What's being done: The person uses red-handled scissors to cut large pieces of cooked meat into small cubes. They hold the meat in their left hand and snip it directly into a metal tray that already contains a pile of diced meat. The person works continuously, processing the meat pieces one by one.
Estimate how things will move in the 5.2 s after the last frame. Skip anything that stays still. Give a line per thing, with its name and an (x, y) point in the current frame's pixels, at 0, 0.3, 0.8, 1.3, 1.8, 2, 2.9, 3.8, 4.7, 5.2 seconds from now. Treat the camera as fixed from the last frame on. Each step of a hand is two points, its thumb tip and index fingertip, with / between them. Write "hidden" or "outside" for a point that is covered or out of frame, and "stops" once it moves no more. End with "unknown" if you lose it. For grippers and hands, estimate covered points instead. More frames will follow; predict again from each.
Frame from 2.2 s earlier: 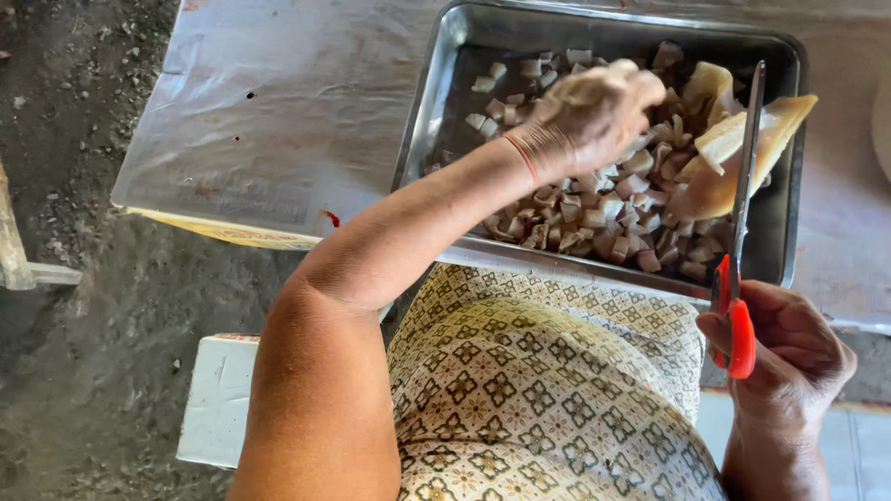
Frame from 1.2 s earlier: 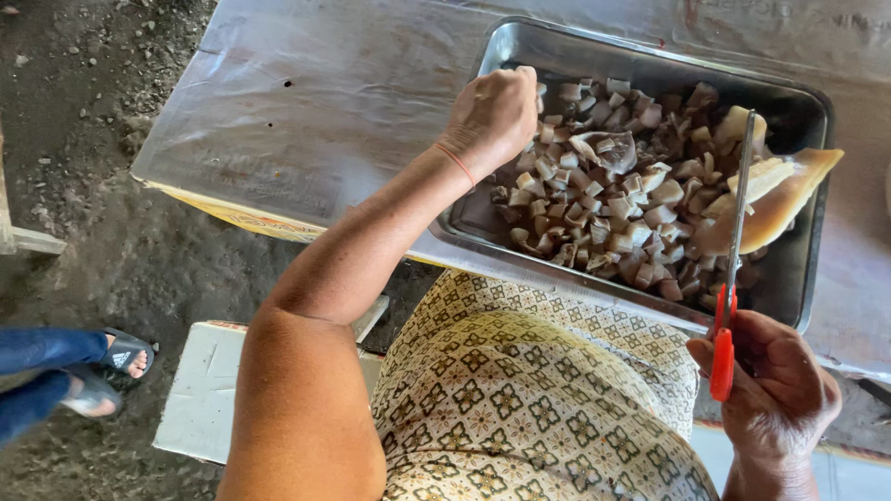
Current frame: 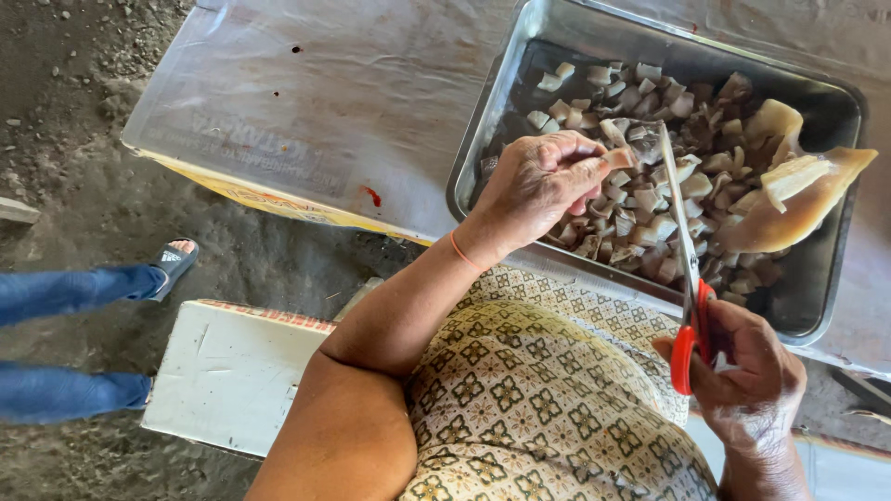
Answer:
red-handled scissors: (691, 267) (674, 272) (678, 281) (784, 272) (781, 281) (744, 266) (693, 269) (690, 261) (687, 274) (678, 277)
small brown piece of meat: (618, 159) (635, 175) (618, 157) hidden hidden hidden hidden hidden hidden hidden
broad cream-colored piece of meat: hidden hidden hidden hidden (644, 83) (642, 81) (701, 151) (671, 173) (638, 173) (643, 176)
left hand: (614, 165)/(612, 166) (628, 178)/(647, 171) (610, 164)/(627, 156) (617, 124)/(619, 130) (633, 79)/(628, 78) (629, 74)/(633, 74) (664, 160)/(682, 150) (663, 171)/(674, 159) (621, 171)/(630, 172) (624, 184)/(603, 197)
right hand: (658, 338)/(711, 300) (644, 346)/(703, 300) (664, 351)/(687, 317) (729, 351)/(757, 323) (733, 352)/(767, 321) (705, 344)/(743, 314) (649, 336)/(701, 298) (667, 331)/(697, 292) (666, 351)/(723, 300) (662, 346)/(701, 309)

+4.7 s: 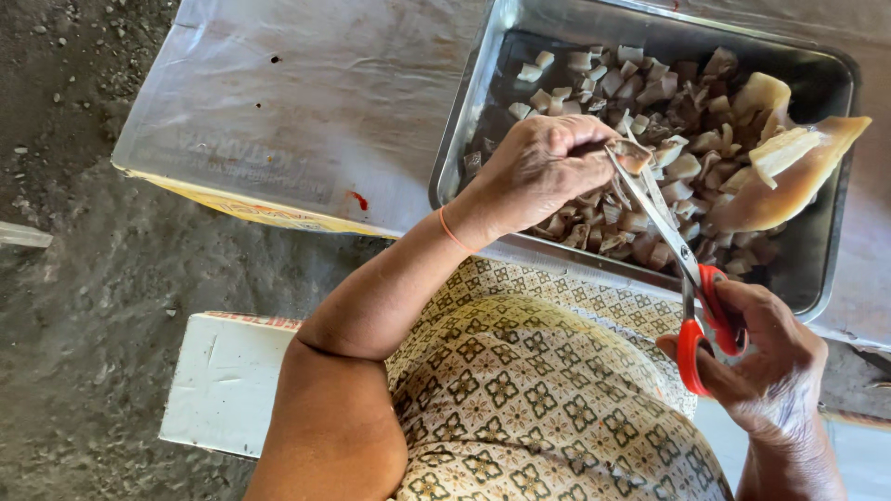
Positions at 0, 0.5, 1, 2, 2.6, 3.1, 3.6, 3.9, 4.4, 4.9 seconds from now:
red-handled scissors: (686, 260) (676, 263) (709, 241) (681, 250) (688, 260) (676, 261) (683, 253) (678, 253) (701, 254) (682, 261)
broad cream-colored piece of meat: (629, 159) (634, 162) (616, 144) (660, 146) (639, 162) (612, 166) (639, 155) (658, 152) (628, 137) (647, 184)
left hand: (612, 158)/(621, 158) (615, 171)/(595, 185) (621, 143)/(626, 147) (627, 163)/(647, 157) (630, 171)/(644, 168) (616, 166)/(623, 168) (619, 160)/(641, 144) (632, 156)/(649, 143) (625, 142)/(639, 124) (632, 184)/(635, 181)
right hand: (667, 339)/(723, 285) (662, 334)/(700, 295) (674, 320)/(712, 287) (654, 324)/(698, 296) (662, 337)/(715, 289) (662, 336)/(698, 298) (645, 337)/(708, 284) (642, 331)/(699, 287) (675, 333)/(720, 297) (661, 338)/(716, 293)

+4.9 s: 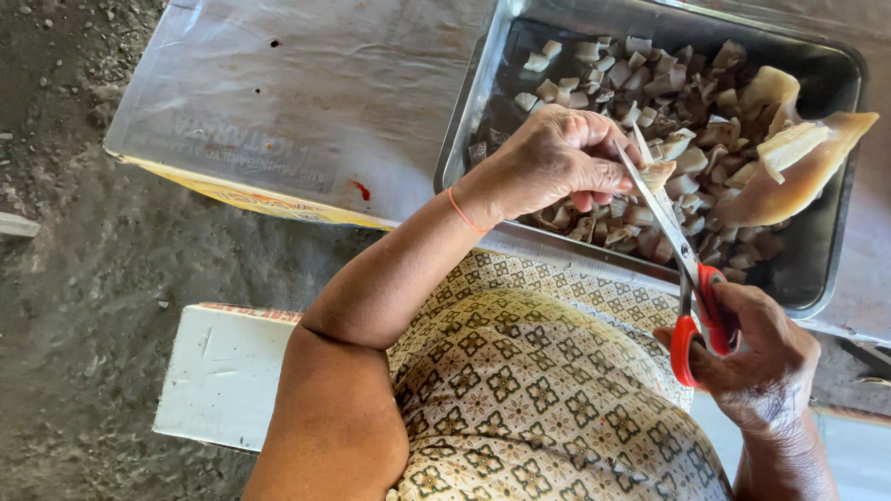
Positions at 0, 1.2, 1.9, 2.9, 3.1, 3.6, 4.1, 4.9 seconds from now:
red-handled scissors: (685, 255) (681, 251) (742, 256) (712, 249) (699, 252) (697, 255) stops
broad cream-colored piece of meat: (653, 175) (621, 126) hidden hidden hidden hidden hidden hidden
narrow tan strip of meat: hidden hidden (651, 86) (634, 129) (636, 139) (673, 148) (646, 136) (642, 136)
left hand: (637, 175)/(640, 172) (615, 126)/(617, 120) (645, 99)/(639, 119) (635, 140)/(646, 133) (634, 140)/(644, 146) (653, 163)/(666, 158) (628, 133)/(655, 72) (625, 133)/(639, 121)
right hand: (663, 332)/(718, 287) (659, 324)/(693, 293) (703, 331)/(733, 303) (680, 319)/(724, 296) (670, 326)/(723, 296) (685, 336)/(723, 301) (672, 337)/(723, 297) (656, 330)/(724, 292)

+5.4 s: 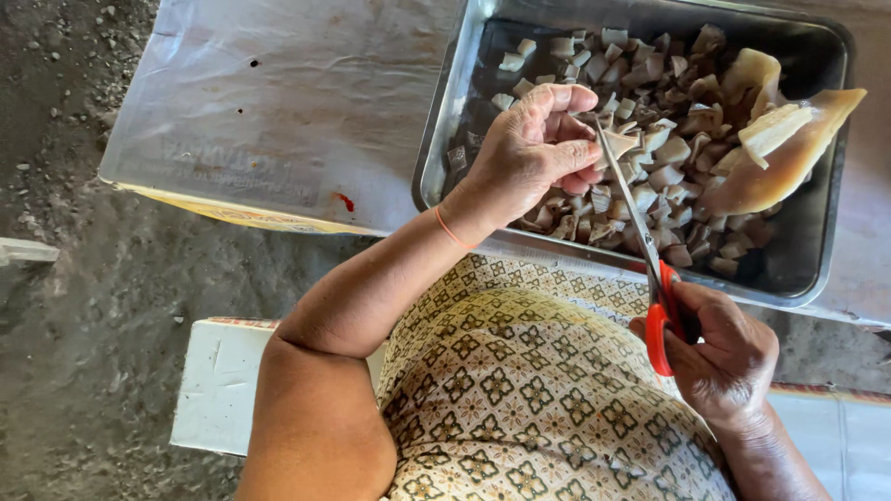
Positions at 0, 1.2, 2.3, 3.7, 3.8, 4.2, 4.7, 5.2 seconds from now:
red-handled scissors: (650, 253) (835, 238) (844, 251) (811, 248) (767, 245) (701, 236) (751, 234) (807, 254)
small grayish strip of meat: hidden hidden hidden (642, 44) (651, 49) (673, 122) hidden hidden
left hand: (597, 142)/(597, 100) (647, 133)/(653, 70) (707, 61)/(708, 56) (628, 56)/(631, 72) (634, 57)/(646, 67) (656, 129)/(672, 133) (612, 110)/(598, 118) (575, 168)/(571, 176)
right hand: (636, 324)/(671, 283) (775, 303)/(811, 282) (795, 308)/(794, 296) (743, 316)/(783, 296) (694, 310)/(739, 288) (658, 323)/(726, 268) (710, 322)/(741, 295) (769, 318)/(762, 301)

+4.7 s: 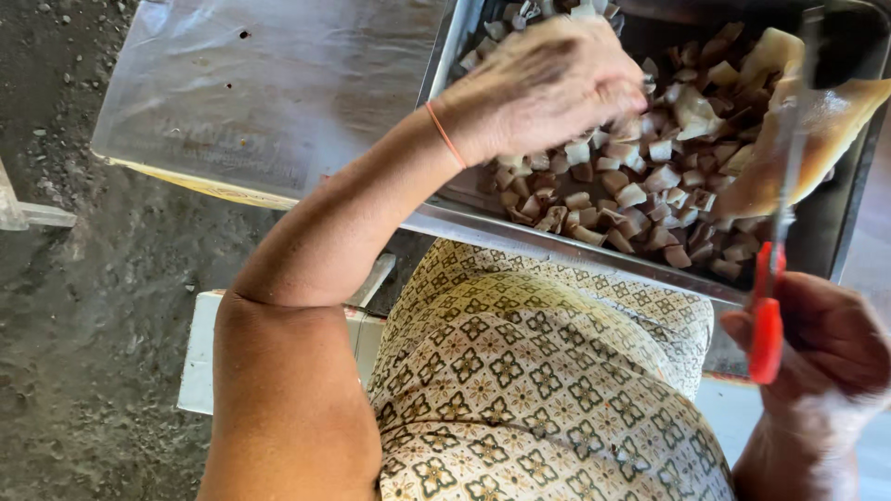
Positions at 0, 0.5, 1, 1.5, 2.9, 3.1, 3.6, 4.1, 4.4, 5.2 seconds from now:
red-handled scissors: (780, 230) (841, 254) (860, 256) outside (700, 254) (702, 254) (694, 249) (708, 260) (696, 265) (694, 255)
pale rectangular strip of meat: (696, 113) (696, 113) (696, 113) (696, 113) (651, 141) (652, 149) (648, 134) (642, 120) (648, 160) (643, 133)
left hand: (633, 90)/(617, 98) (592, 153)/(588, 162) (571, 58)/(574, 66) (688, 105)/(695, 109) (631, 141)/(657, 99) (634, 148)/(660, 107) (626, 133)/(656, 105) (618, 137)/(645, 108) (626, 173)/(645, 154) (627, 144)/(650, 113)
right hand: (726, 323)/(763, 295) (792, 322)/(786, 303) (806, 351)/(791, 331) (841, 374)/(831, 329) (652, 347)/(732, 285) (654, 343)/(726, 292) (656, 328)/(710, 298) (673, 348)/(727, 290) (664, 357)/(721, 301) (645, 343)/(721, 290)

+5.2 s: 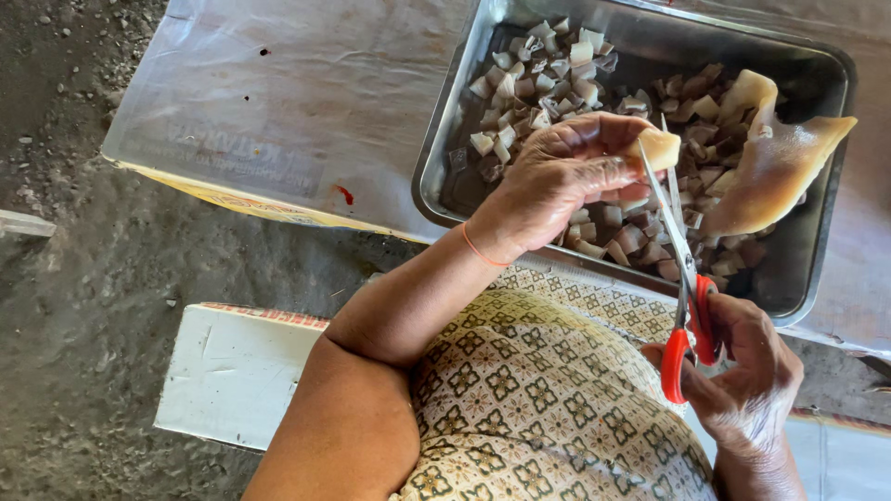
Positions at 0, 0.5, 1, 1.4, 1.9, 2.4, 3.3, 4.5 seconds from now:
red-handled scissors: (686, 264) (703, 263) (691, 271) (703, 268) (684, 261) (764, 266) (868, 250) (711, 309)
large golden slab of meat: (773, 173) (773, 173) (773, 173) (773, 173) (773, 173) (773, 173) (813, 150) (790, 96)
pale rectangular strip of meat: (651, 152) (645, 148) (654, 175) (639, 143) (660, 150) (631, 154) hidden hidden
left hand: (633, 162)/(652, 136) (637, 160)/(659, 127) (637, 178)/(651, 161) (624, 145)/(646, 124) (635, 154)/(652, 138) (622, 140)/(657, 114) (781, 191)/(809, 135) (764, 92)/(774, 87)
right hand: (644, 346)/(711, 296) (665, 341)/(713, 307) (665, 354)/(723, 306) (672, 358)/(718, 304) (644, 340)/(712, 298) (724, 337)/(759, 312) (819, 320)/(820, 289) (734, 386)/(689, 333)

